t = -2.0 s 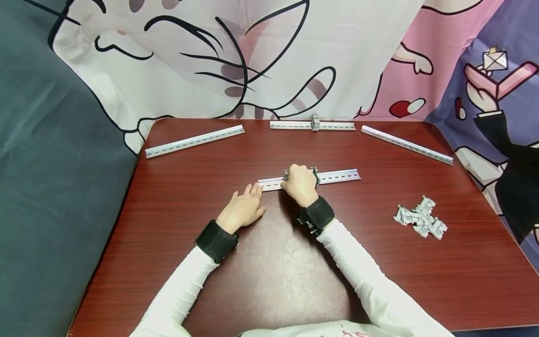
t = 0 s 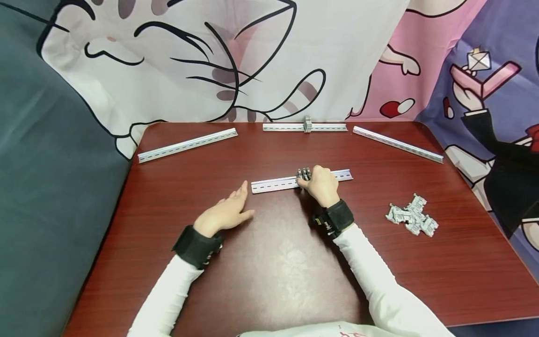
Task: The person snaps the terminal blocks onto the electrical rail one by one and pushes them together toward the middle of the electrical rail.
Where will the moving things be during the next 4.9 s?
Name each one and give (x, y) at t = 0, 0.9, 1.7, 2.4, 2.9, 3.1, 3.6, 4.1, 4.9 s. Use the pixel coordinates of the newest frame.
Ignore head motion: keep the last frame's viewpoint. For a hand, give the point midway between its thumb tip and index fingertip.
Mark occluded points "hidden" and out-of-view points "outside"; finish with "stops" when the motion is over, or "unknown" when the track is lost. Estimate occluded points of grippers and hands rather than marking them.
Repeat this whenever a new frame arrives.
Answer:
slotted metal rail with terminal blocks: (302, 181) (301, 178) (306, 159) (309, 148) (308, 143) stops
gray terminal block: (300, 175) (300, 171) (306, 153) (310, 140) (308, 137) (308, 136) (308, 135) (308, 135) (310, 139)
left hand: (242, 197) (177, 237) (168, 252) (171, 253) (170, 254) (170, 254) (169, 256) (169, 256) (198, 155)
right hand: (299, 181) (298, 179) (302, 158) (305, 145) (304, 141) (304, 141) (304, 138) (304, 139) (359, 153)

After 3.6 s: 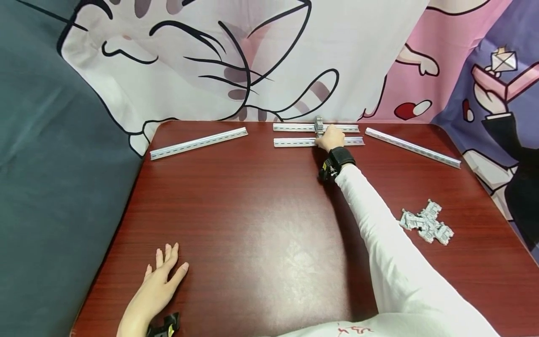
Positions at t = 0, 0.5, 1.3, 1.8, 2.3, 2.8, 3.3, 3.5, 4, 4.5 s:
slotted metal rail: (200, 143) (200, 143) (200, 143) (200, 144) (202, 148) (211, 161) (218, 167) (223, 169) (235, 171) (246, 173)
left hand: (178, 253) (178, 253) (209, 154) (215, 145) (218, 152) (227, 165) (235, 174) (240, 177) (253, 180) (269, 180)
right hand: (315, 139) (315, 140) (373, 155) (401, 163) (403, 157) (400, 158) (397, 159) (396, 159) (398, 160) (407, 162)

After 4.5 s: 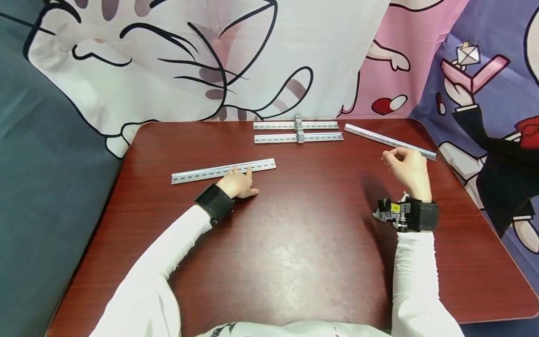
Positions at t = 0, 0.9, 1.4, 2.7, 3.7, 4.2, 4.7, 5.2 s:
slotted metal rail: (224, 171) (242, 172) (252, 172) (270, 170) stops
gray terminal block: hidden hidden hidden hidden (384, 209) (378, 204) (319, 180) (246, 176)
left hand: (248, 178) (268, 177) (279, 177) (285, 175) (225, 189) (222, 190) (217, 190) (215, 191)
right hand: (377, 156) (393, 178) (397, 180) (391, 197) (384, 211) (373, 201) (312, 180) (239, 173)

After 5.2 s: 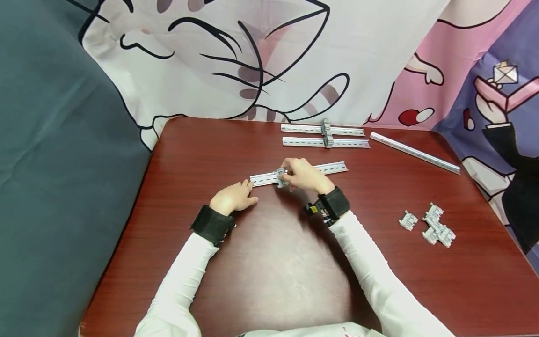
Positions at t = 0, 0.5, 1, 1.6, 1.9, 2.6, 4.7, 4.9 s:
gray terminal block: (283, 178) (261, 179) stops
right hand: (275, 175) (254, 178) (252, 180) (251, 179) (251, 179) (261, 178) unknown

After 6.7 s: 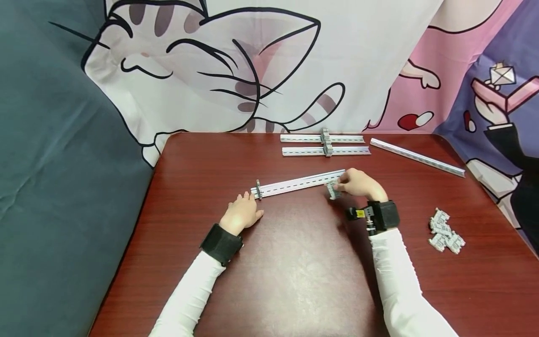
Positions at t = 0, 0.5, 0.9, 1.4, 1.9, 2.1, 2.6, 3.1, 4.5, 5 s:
gray terminal block: (332, 189) (278, 184) (270, 186) stops
right hand: (330, 191) (276, 184) (266, 187) (264, 189) (263, 189) (263, 188) (263, 189) (268, 187) unknown

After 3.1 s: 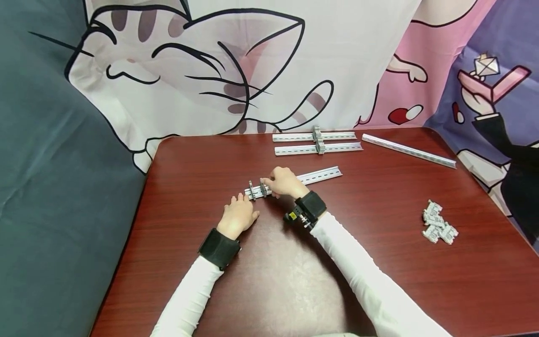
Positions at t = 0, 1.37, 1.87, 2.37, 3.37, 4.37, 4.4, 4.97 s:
gray terminal block: hidden hidden hidden (411, 206) (338, 170) (328, 171) stops

